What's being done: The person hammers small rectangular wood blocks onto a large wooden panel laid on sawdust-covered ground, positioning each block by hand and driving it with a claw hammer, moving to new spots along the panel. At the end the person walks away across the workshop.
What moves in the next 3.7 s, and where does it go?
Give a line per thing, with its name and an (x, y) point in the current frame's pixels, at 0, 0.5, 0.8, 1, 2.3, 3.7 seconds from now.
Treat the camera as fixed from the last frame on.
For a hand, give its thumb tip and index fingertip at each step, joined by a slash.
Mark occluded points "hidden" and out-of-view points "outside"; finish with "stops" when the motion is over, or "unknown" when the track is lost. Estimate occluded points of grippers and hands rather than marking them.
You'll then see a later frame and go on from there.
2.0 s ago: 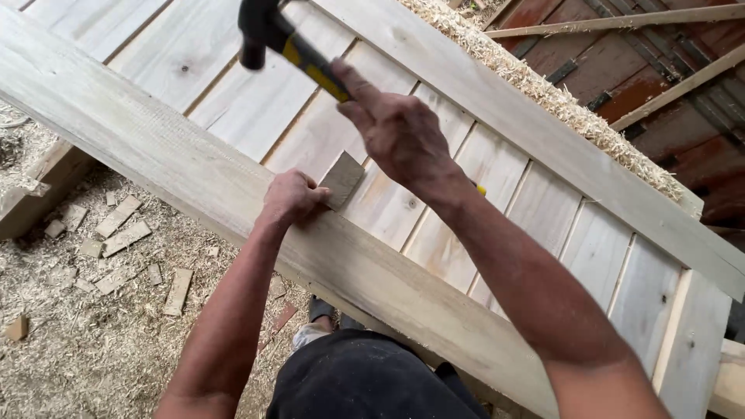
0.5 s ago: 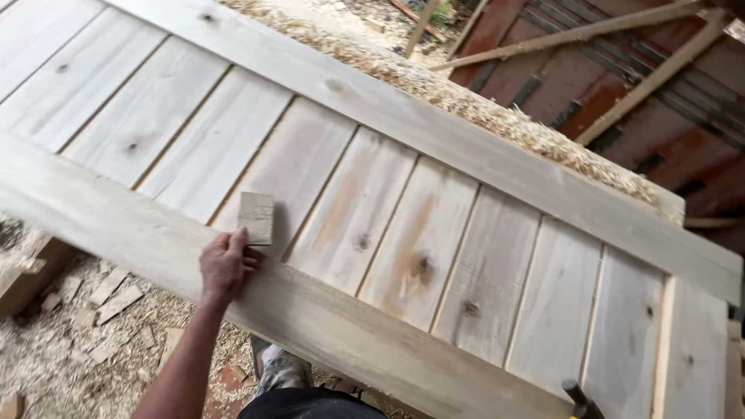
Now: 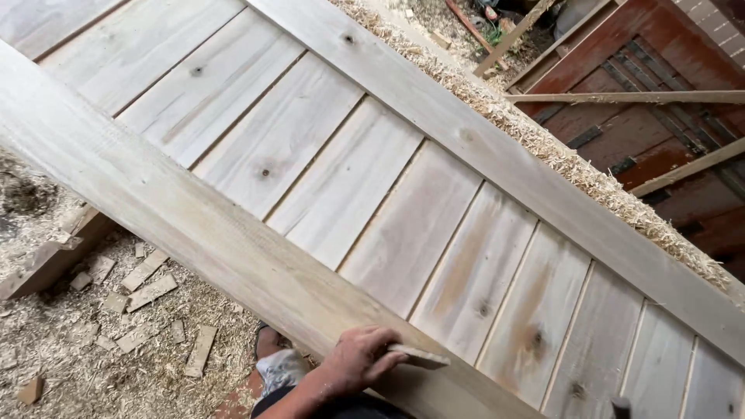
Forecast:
yellow and black claw hammer: hidden (499, 402) (480, 390) (476, 392) (526, 268) (512, 413)
small rectangular wood block: (417, 355) (309, 249) (318, 192) (350, 193) (499, 206) (384, 141)
left hand: (400, 355)/(392, 343) (305, 221)/(321, 227) (298, 155)/(353, 185) (316, 158)/(387, 189) (482, 235)/(508, 170) (388, 151)/(371, 114)

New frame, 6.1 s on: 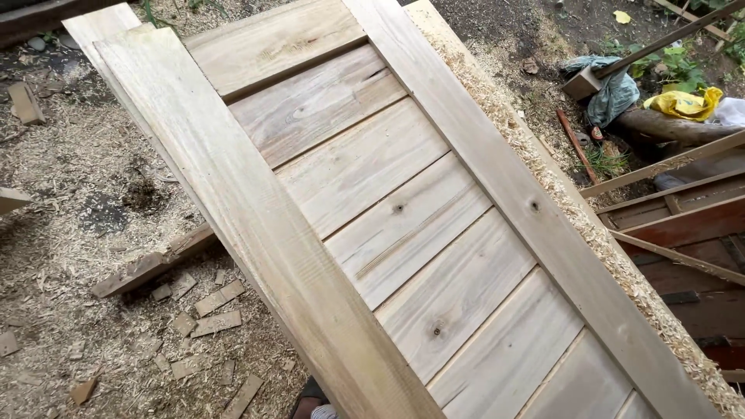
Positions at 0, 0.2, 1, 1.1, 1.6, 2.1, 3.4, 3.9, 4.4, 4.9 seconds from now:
yellow and black claw hammer: hidden hidden hidden outside outside outside (591, 382) (641, 389) (716, 309) (656, 303)
small rectangular wood block: hidden hidden outside outside outside (487, 380) (496, 407) (493, 405) (567, 325) (568, 327)

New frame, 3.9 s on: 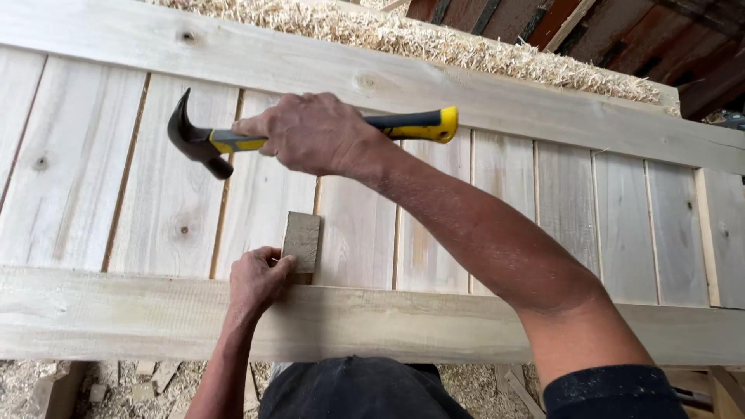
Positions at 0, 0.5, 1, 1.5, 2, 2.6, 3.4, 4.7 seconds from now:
yellow and black claw hammer: (297, 133) outside (301, 39) (340, 3) (205, 98) (141, 179) hidden (222, 30)
small rectangular wood block: (302, 242) (318, 123) (319, 124) (273, 146) (209, 236) (205, 239) (207, 193) (231, 104)
left hand: (291, 255)/(284, 253) (309, 136)/(303, 137) (311, 131)/(302, 130) (263, 165)/(258, 165) (196, 252)/(190, 248) (197, 256)/(193, 253) (201, 209)/(201, 213) (221, 118)/(219, 115)
right hand: (259, 141)/(239, 126) outside (273, 30)/(254, 7) (299, 12)/outside (179, 109)/(141, 73) (110, 200)/(93, 191) unknown

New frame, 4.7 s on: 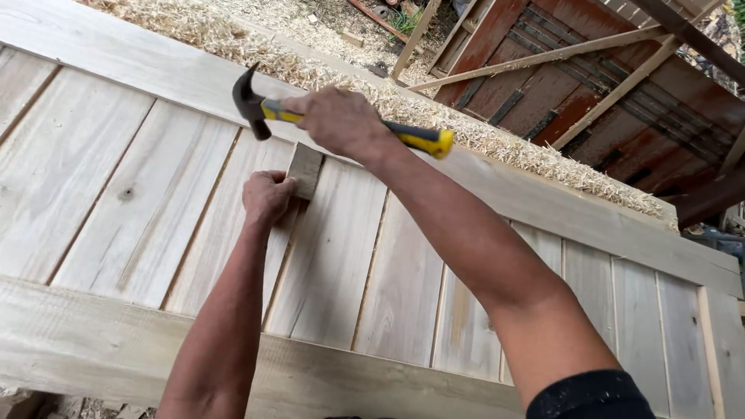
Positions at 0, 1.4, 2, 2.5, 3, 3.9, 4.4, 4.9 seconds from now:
yellow and black claw hammer: (332, 121) outside outside outside outside (497, 404) (496, 405) (492, 340)
small rectangular wood block: (305, 171) (371, 332) (366, 332) (400, 294) (110, 252) (138, 248) (142, 246) (164, 181)
left hand: (295, 182)/(290, 177) (383, 309)/(390, 326) (382, 311)/(388, 329) (388, 275)/(402, 281) (122, 263)/(108, 259) (135, 266)/(121, 264) (130, 264)/(124, 260) (156, 196)/(154, 196)
right hand: (301, 125)/(290, 109) outside outside/(436, 403) outside/(487, 412) outside/(498, 415) (507, 398)/(504, 378) (507, 398)/(493, 371) (475, 342)/(475, 328)

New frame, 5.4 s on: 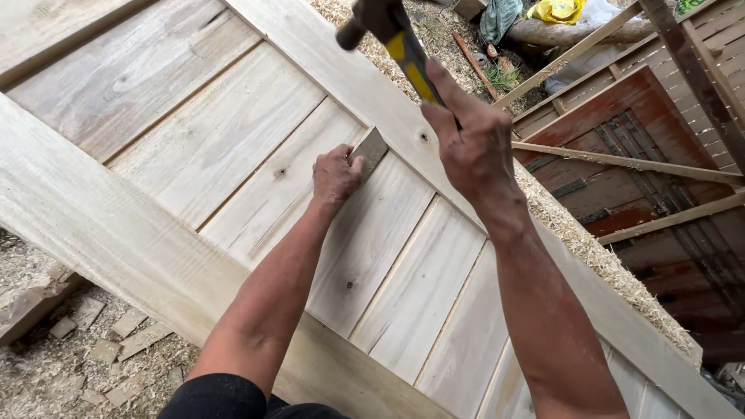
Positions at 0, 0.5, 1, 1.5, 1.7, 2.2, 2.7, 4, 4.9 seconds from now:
yellow and black claw hammer: (433, 93) (442, 71) (448, 53) (397, 80) (501, 121) (455, 88) (333, 161) (327, 188) (349, 127)
small rectangular wood block: (368, 152) (362, 152) (369, 153) (362, 156) (366, 153) (353, 169) (287, 249) stops
left hand: (360, 158)/(354, 151) (356, 158)/(351, 151) (360, 159)/(354, 153) (356, 161)/(350, 155) (357, 159)/(350, 153) (342, 179)/(333, 178) (270, 260)/(261, 253) stops
right hand: (423, 115)/(434, 65) (379, 53)/(371, 26) (391, 49)/(390, 33) (371, 84)/(368, 68) (377, 78)/(382, 64) (411, 84)/(406, 50) (306, 160)/(284, 112) (299, 197)/(279, 192) unknown

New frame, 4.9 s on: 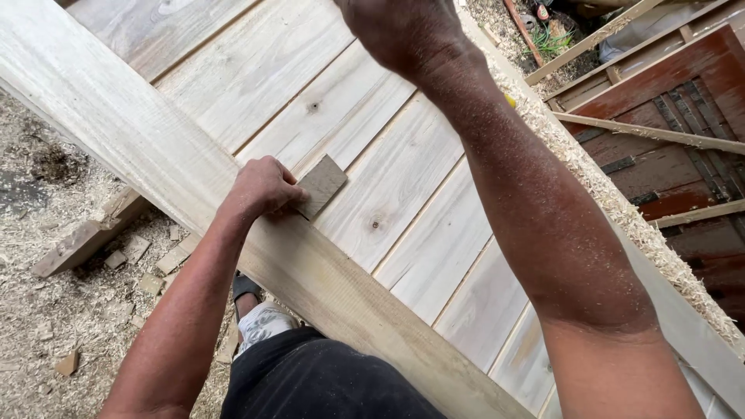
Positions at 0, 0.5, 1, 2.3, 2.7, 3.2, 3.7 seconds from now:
yellow and black claw hammer: (391, 32) outside outside outside outside outside outside
small rectangular wood block: (319, 186) (287, 129) (335, 41) (331, 30) (331, 28) (240, 115) (245, 115)
left hand: (304, 195)/(293, 189) (271, 144)/(263, 147) (324, 43)/(319, 47) (322, 29)/(318, 39) (317, 32)/(314, 39) (224, 123)/(217, 122) (226, 124)/(220, 125)

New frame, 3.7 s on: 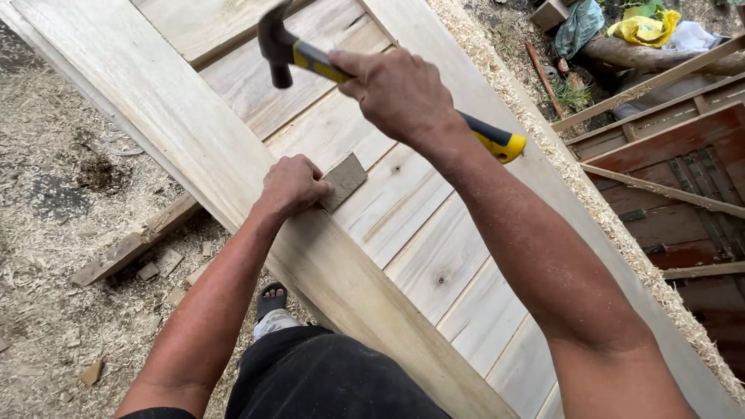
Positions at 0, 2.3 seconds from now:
yellow and black claw hammer: (378, 88) (389, 367)
small rectangular wood block: (341, 182) (388, 157)
left hand: (325, 189)/(317, 188) (369, 172)/(415, 129)
right hand: (343, 88)/(334, 58) (348, 366)/(366, 362)

